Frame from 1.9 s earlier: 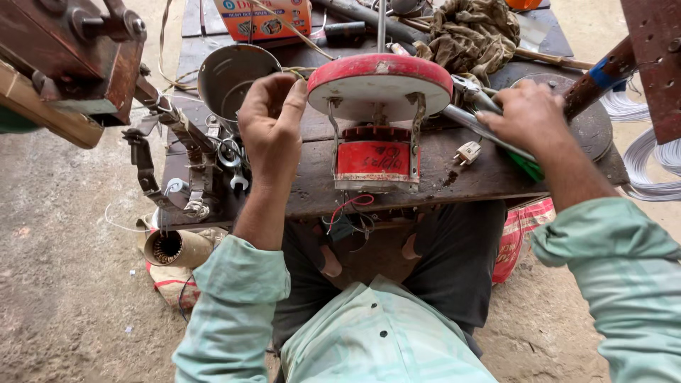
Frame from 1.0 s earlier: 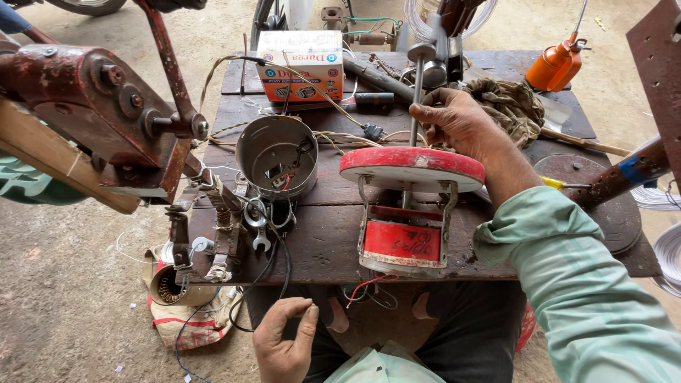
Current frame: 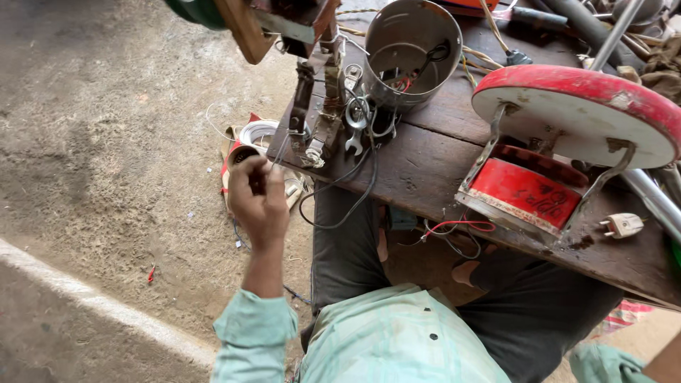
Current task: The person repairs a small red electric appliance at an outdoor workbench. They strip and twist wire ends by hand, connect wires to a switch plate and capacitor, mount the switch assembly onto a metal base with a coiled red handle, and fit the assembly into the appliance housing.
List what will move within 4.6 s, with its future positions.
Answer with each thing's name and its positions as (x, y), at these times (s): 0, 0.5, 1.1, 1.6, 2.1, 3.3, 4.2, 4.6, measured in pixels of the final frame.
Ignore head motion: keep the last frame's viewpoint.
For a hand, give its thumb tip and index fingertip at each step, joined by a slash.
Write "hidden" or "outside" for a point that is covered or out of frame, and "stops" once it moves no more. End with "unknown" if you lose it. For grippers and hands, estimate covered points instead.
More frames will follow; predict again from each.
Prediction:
white cylindrical capacitor: (302, 132) (301, 135) (444, 300) (493, 309) (441, 292) (420, 229) (450, 281) (443, 279)
left hand: (276, 167)/(269, 163) (292, 127)/(291, 126) (443, 292)/(439, 285) (388, 260)/(390, 257) (432, 268)/(442, 258) (427, 235)/(427, 225) (446, 283)/(445, 288) (431, 272)/(432, 278)
right hand: (644, 189)/(651, 171) (639, 256)/(650, 249) (432, 307)/(432, 271) (478, 314)/(481, 299) (426, 307)/(441, 282) (473, 259)/(488, 243) (459, 322)/(470, 313) (464, 336)/(468, 326)

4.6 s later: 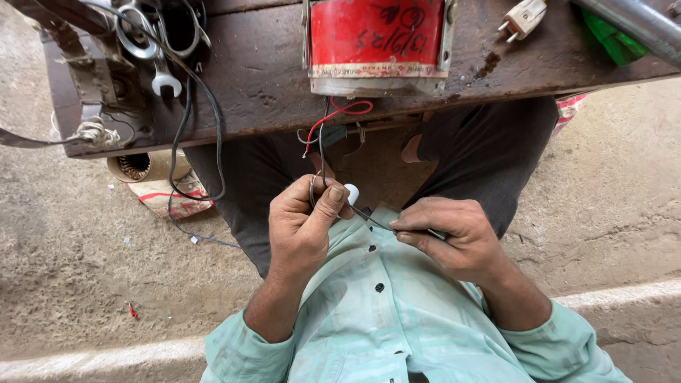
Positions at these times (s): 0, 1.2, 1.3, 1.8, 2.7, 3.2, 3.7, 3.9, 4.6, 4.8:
white cylindrical capacitor: (349, 195) (327, 219) (327, 218) (331, 216) (302, 183) (341, 208) (322, 191) (331, 198) (333, 193) (317, 180)
left hand: (338, 192)/(344, 196) (334, 259)/(351, 252) (333, 258)/(350, 250) (335, 251)/(356, 247) (355, 218)/(346, 200) (343, 225)/(340, 209) (356, 228)/(342, 205) (359, 230)/(347, 209) (363, 229)/(354, 209) (358, 223)/(355, 205)
right hand: (401, 238)/(400, 227) (359, 250)/(348, 238) (359, 250)/(348, 237) (359, 243)/(349, 233) (371, 201)/(367, 196) (369, 225)/(368, 201) (378, 235)/(373, 203) (367, 219)/(385, 193) (373, 215)/(381, 201) (376, 210)/(374, 214)

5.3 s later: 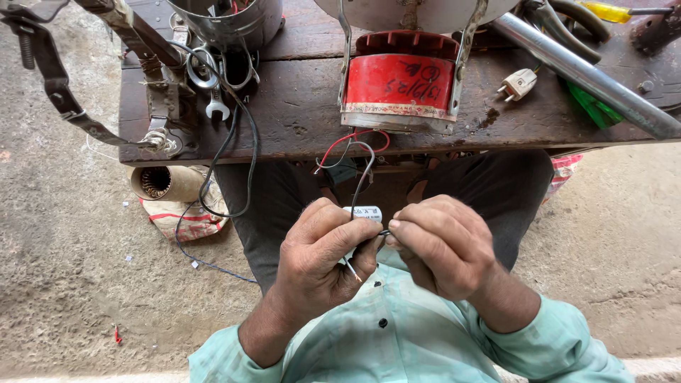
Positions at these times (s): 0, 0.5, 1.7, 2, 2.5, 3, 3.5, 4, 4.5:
white cylindrical capacitor: (363, 215) (363, 216) (367, 220) (371, 228) (325, 249) (308, 260) hidden hidden hidden
left hand: (381, 242)/(375, 226) (382, 243)/(376, 228) (383, 247)/(376, 231) (381, 251)/(377, 234) (322, 278)/(329, 269) (314, 287)/(317, 276) (289, 253)/(299, 248) (272, 260)/(283, 258) (338, 306)/(340, 290)
right hand: (389, 239)/(400, 223) (391, 243)/(409, 212) (400, 258)/(397, 239) (387, 243)/(403, 232) (383, 242)/(382, 228) (370, 154)/(373, 146) (419, 239)/(410, 213) (377, 200)/(391, 179) (341, 176)/(334, 161)

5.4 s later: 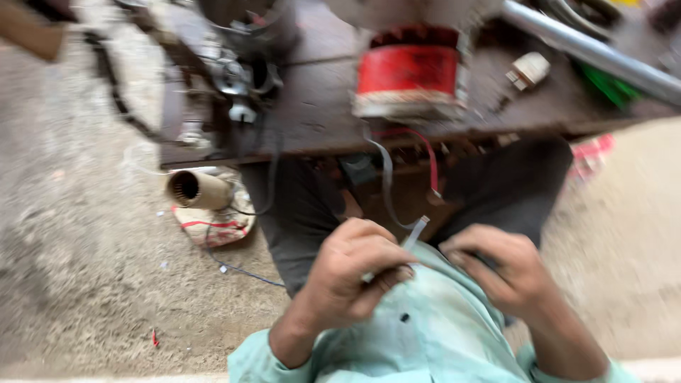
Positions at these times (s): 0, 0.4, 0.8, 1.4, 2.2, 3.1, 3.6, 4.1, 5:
left hand: (407, 279)/(411, 264) (352, 293)/(355, 287) (331, 237)/(328, 232) (376, 222)/(372, 233) (359, 213)/(359, 223) (378, 259)/(380, 253) (381, 258)/(379, 255) (384, 237)/(385, 222) (385, 246)/(390, 226)
right hand: (458, 258)/(453, 249) (386, 215)/(387, 173) (383, 205)/(378, 199) (410, 259)/(414, 251) (407, 245)/(412, 235) (400, 249)/(392, 242) (397, 248)/(391, 244) (401, 229)/(395, 229) (403, 236)/(396, 236)

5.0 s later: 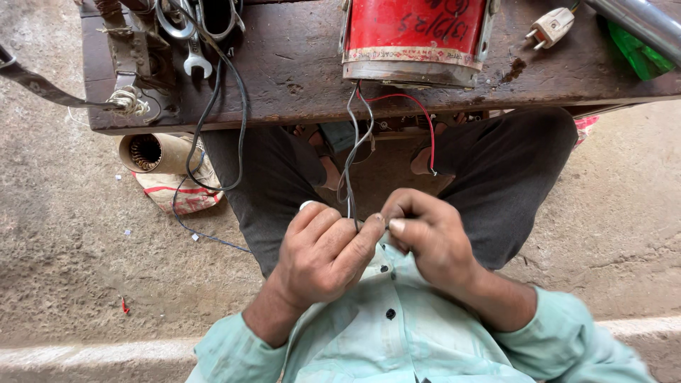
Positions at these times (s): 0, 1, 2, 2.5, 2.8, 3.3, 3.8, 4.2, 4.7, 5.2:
right hand: (392, 222)/(384, 221) (404, 216)/(410, 201) (396, 222)/(412, 200) (412, 195)/(403, 175) (430, 194)/(419, 173) (394, 246)/(386, 223) (392, 225)/(386, 231) (425, 233)/(436, 180) (430, 230)/(416, 181) (487, 136)/(498, 120)

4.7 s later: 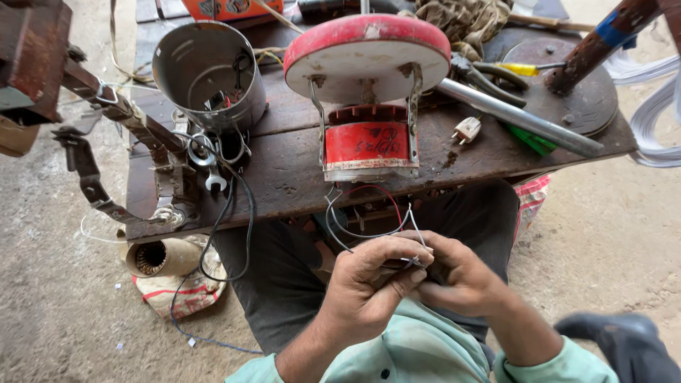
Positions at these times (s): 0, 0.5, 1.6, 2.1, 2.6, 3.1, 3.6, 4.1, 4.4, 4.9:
red motor with round red-rimmed plate and shaft: (368, 106) (368, 106) (373, 46) (364, 63) stops
white cylindrical capacitor: hidden (461, 182) (421, 128) (417, 131) hidden hidden hidden hidden (415, 129) (415, 129)
long blue and black twisted wire: (199, 339) (199, 339) (199, 339) (199, 339) (199, 339) (199, 339) (159, 318) (174, 287) (153, 324) (333, 264)
left hand: (422, 277)/(425, 254) (347, 196)/(328, 122) (366, 116)/(371, 36) (394, 249)/(379, 232) (192, 307)/(189, 312) (183, 261)/(180, 262) (190, 251)/(188, 247) (180, 284)/(182, 275) (184, 326)/(180, 325) (361, 273)/(359, 267)
right hand: (416, 287)/(397, 248) (443, 208)/(447, 196) (426, 162)/(420, 147) (428, 160)/(429, 136) (347, 216)/(354, 196) (300, 194)/(303, 175) unknown

